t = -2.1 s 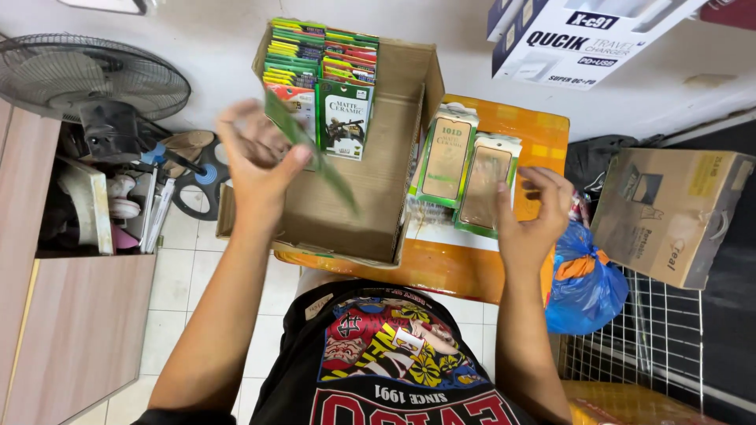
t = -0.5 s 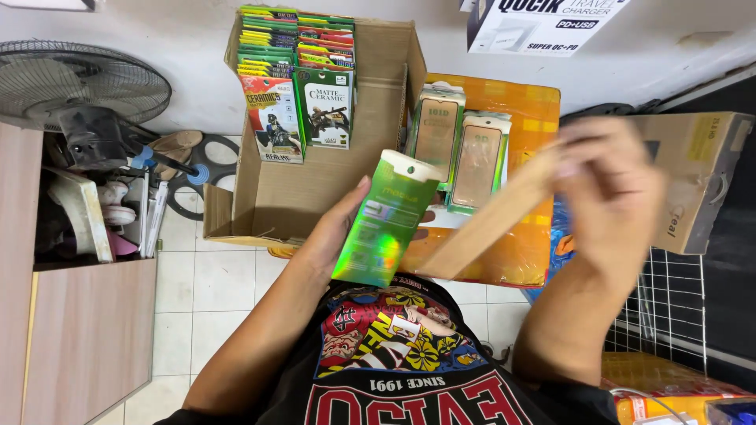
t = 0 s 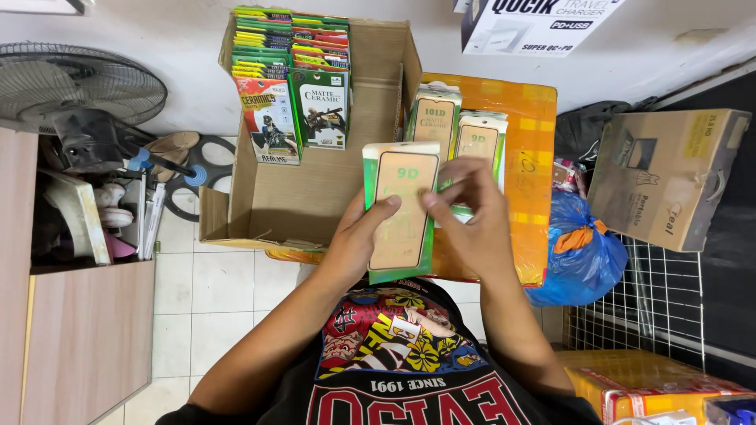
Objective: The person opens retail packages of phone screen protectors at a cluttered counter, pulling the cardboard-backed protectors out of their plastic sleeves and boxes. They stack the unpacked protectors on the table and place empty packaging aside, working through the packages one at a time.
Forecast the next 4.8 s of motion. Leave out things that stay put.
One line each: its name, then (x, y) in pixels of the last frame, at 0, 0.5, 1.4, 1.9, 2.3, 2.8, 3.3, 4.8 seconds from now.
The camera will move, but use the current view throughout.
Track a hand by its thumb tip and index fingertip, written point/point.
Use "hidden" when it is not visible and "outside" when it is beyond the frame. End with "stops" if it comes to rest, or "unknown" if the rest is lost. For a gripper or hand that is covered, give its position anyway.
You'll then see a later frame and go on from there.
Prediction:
green holographic sleeve: (397, 215) (502, 167) (481, 162) (481, 162) (481, 162) (481, 162) (481, 162) hidden
tan 9D screen protector: (402, 210) (503, 164) (478, 161) (478, 161) (478, 161) (478, 161) (478, 161) hidden
red Ceramics sleeve: (269, 119) (269, 119) (361, 208) (390, 226) (405, 223) (394, 205) (409, 195) (475, 163)
pale pink screen protector: hidden hidden hidden hidden hidden (491, 236) (406, 197) (470, 164)
green holographic sleeve: hidden hidden (273, 115) (273, 115) (273, 115) (273, 115) (273, 115) (344, 221)
left hand: (395, 202)/(407, 184) (300, 119)/(217, 83) (319, 176)/(379, 167) (361, 204)/(422, 184) (385, 215)/(423, 191) (367, 178)/(418, 181) (396, 195)/(401, 168) (306, 192)/(372, 185)
right hand: (436, 191)/(458, 169) (521, 164)/(527, 168) (433, 180)/(450, 161) (458, 163)/(472, 154) (448, 210)/(439, 198) (525, 167)/(526, 167) (422, 197)/(433, 181) (389, 195)/(374, 173)

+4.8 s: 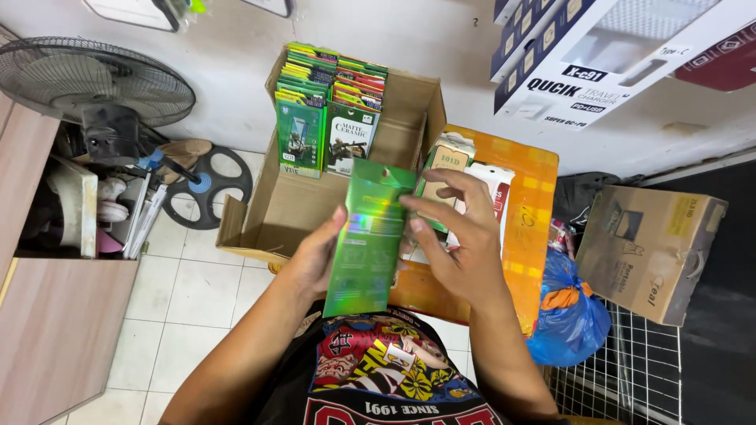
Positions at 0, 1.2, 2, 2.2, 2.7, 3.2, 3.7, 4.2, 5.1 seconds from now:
green holographic sleeve: (367, 238) (394, 257) (409, 241) (412, 238) (492, 219) (479, 208) (479, 201) (480, 190) (480, 190)
tan 9D screen protector: hidden hidden (416, 245) (415, 239) (491, 222) (475, 206) (476, 200) (477, 191) (477, 191)
green holographic sleeve: (300, 138) (300, 138) (300, 138) (300, 138) (300, 138) (307, 130) (305, 126) (341, 206) (328, 235)
left hand: (337, 206)/(395, 210) (387, 231)/(422, 253) (415, 243)/(428, 241) (409, 236)/(420, 231) (331, 144)/(270, 102) (341, 138)/(279, 103) (328, 129)/(279, 106) (296, 171)/(347, 160) (315, 227)/(371, 229)
right hand: (415, 220)/(407, 199) (442, 233)/(438, 223) (452, 209)/(458, 204) (462, 211)/(484, 204) (504, 223)/(510, 227) (453, 240)/(494, 196) (462, 244)/(482, 198) (471, 219)/(494, 193) (383, 227)/(378, 206)

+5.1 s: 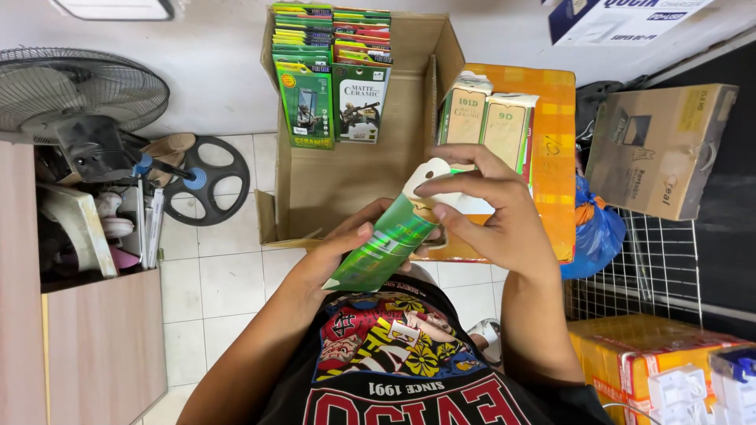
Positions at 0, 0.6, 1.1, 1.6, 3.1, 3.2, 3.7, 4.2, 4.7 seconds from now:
green holographic sleeve: (387, 234) (356, 257) (504, 229) (566, 213) (478, 216) (497, 213) (530, 146) (513, 148) (520, 151)
tan 9D screen protector: (422, 209) (414, 206) (564, 184) hidden (489, 218) (504, 211) (534, 144) (510, 147) (517, 149)
left hand: (368, 227)/(415, 210) (360, 232)/(411, 242) (433, 212)/(476, 220) (439, 207)/(480, 211) (424, 194)/(458, 210) (452, 226)/(462, 201) (388, 150)/(350, 106) (334, 115)/(250, 76) (322, 109)/(255, 88)
right hand: (436, 208)/(426, 187) (501, 189)/(500, 194) (514, 206)/(519, 166) (523, 197)/(523, 181) (491, 190)/(501, 180) (495, 172)/(502, 163) (522, 166)/(528, 157) (507, 155)/(529, 154) (487, 164)/(518, 139)

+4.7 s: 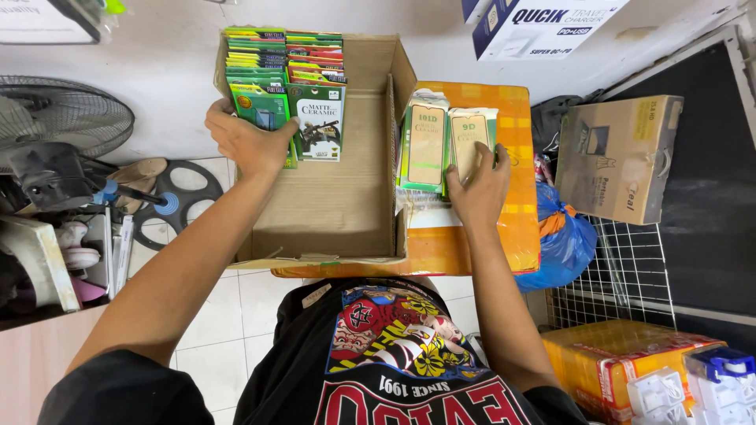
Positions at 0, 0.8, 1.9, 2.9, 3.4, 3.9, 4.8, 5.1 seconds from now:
green holographic sleeve: (265, 123) (265, 120) (386, 223) (380, 233) (405, 221) (465, 149) (422, 147) (425, 136)
tan 9D screen protector: hidden hidden hidden (458, 174) (409, 220) (467, 146) (422, 145) (425, 136)
green Matte Ceramic sleeve: hidden hidden (278, 112) (278, 112) (278, 112) (278, 112) (267, 121) (283, 128)
left hand: (292, 119)/(225, 101) (293, 117)/(231, 95) (361, 202)/(415, 193) (369, 212)/(419, 206) (403, 217)/(412, 199) (329, 152)/(286, 119) (300, 128)/(235, 102) (273, 128)/(257, 117)
right hand: (453, 168)/(480, 143) (444, 166)/(483, 136) (431, 202)/(442, 170) (494, 152)/(502, 158) (438, 175)/(443, 162) (478, 155)/(484, 157) (424, 150)/(439, 142) (415, 154)/(427, 145)

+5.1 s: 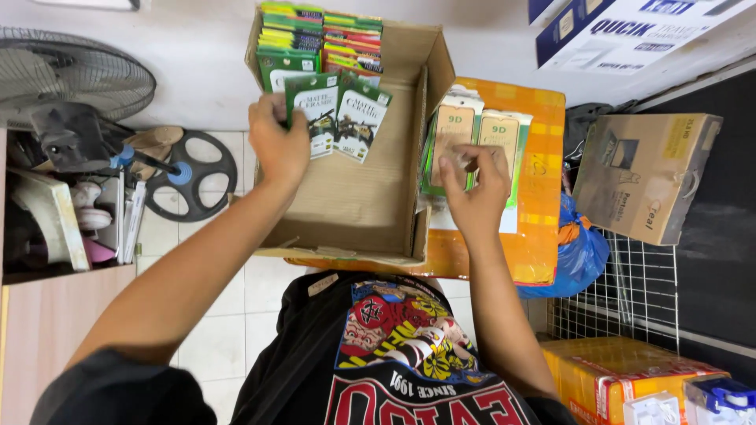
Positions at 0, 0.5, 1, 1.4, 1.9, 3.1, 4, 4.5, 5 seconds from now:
green Matte Ceramic sleeve: (312, 116) (351, 190) (406, 223) (413, 231) (423, 244) (490, 152) (456, 151) (472, 141) (472, 141)
tan 9D screen protector: hidden hidden hidden (435, 207) (467, 208) (484, 153) (453, 151) (468, 141) (468, 141)
green Matte Ceramic sleeve: (359, 119) (359, 119) (359, 119) (359, 119) (359, 119) (359, 119) (336, 121) (375, 192) (400, 226)
left hand: (299, 113)/(284, 101) (313, 145)/(352, 135) (357, 155)/(436, 180) (370, 171)/(439, 219) (411, 190)/(452, 249) (324, 89)/(289, 72) (362, 128)/(303, 95) (344, 152)/(409, 150) (388, 201)/(431, 193)
right hand: (445, 157)/(459, 149) (399, 199)/(410, 175) (433, 209)/(431, 186) (453, 204)/(444, 178) (480, 208)/(480, 199) (506, 175)/(507, 175) (453, 161)/(469, 152) (447, 200)/(455, 181) (466, 196)/(463, 173)

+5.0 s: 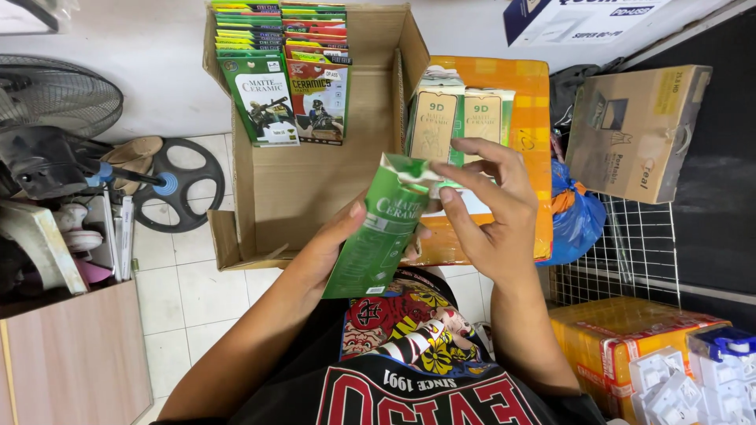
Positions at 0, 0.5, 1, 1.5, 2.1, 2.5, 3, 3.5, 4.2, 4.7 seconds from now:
green Matte Ceramic sleeve: (378, 228) (391, 237) (392, 248) (375, 218) (400, 206) (503, 153) (487, 142) (481, 143) stops
tan 9D screen protector: hidden hidden hidden (560, 170) (403, 204) (502, 154) (486, 142) (479, 144) stops
red Ceramics sleeve: (318, 103) (318, 103) (318, 103) (318, 103) (318, 103) (318, 103) (318, 103) (324, 123) (332, 150) (362, 211)
left hand: (364, 203)/(411, 188) (374, 247)/(406, 220) (385, 245)/(415, 217) (356, 186)/(408, 188) (387, 194)/(398, 172) (278, 103)/(245, 84) (311, 132)/(287, 111) (308, 107)/(309, 82) (392, 192)/(353, 118) (327, 191)/(417, 203)
right hand: (445, 189)/(439, 165) (454, 216)/(453, 201) (449, 245)/(429, 226) (616, 143)/(608, 150) (440, 196)/(457, 179) (523, 153)/(525, 147) (502, 143)/(524, 130) (467, 150)/(482, 131) (376, 207)/(382, 171) (418, 199)/(412, 165)

